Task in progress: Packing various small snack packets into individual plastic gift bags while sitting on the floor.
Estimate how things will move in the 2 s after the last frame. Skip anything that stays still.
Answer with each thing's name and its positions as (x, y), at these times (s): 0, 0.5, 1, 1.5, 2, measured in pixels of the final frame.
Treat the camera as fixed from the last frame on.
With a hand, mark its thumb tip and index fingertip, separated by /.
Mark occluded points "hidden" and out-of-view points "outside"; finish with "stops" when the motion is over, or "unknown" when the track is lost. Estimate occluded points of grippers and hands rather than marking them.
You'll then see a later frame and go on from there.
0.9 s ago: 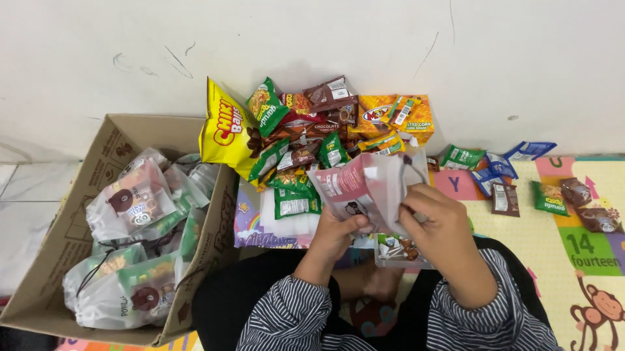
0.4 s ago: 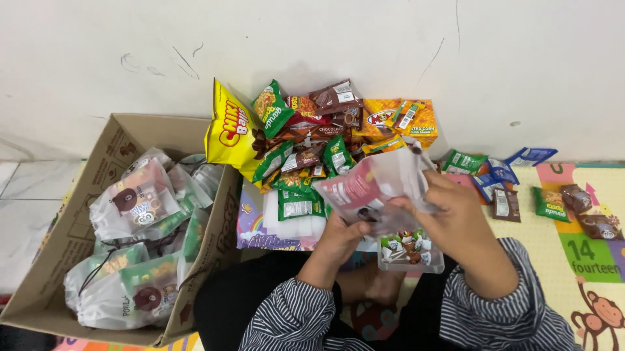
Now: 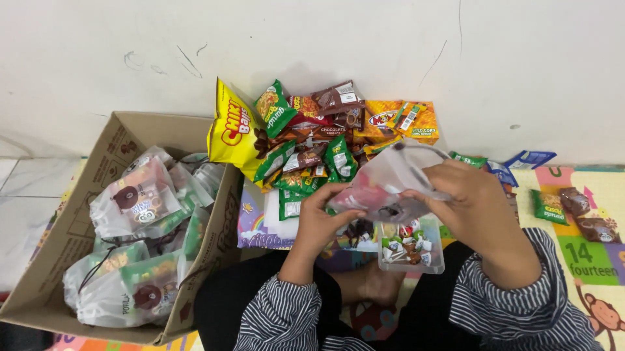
translucent drawstring gift bag with pink snack packet: (389, 185) (391, 206) (393, 203) (380, 207) (381, 209)
left hand: (362, 217)/(352, 188) (388, 238)/(376, 200) (391, 229)/(376, 204) (370, 213)/(366, 210) (354, 203)/(353, 196)
right hand: (412, 199)/(416, 188) (398, 216)/(422, 206) (406, 209)/(418, 183) (402, 204)/(408, 189) (419, 194)/(427, 186)

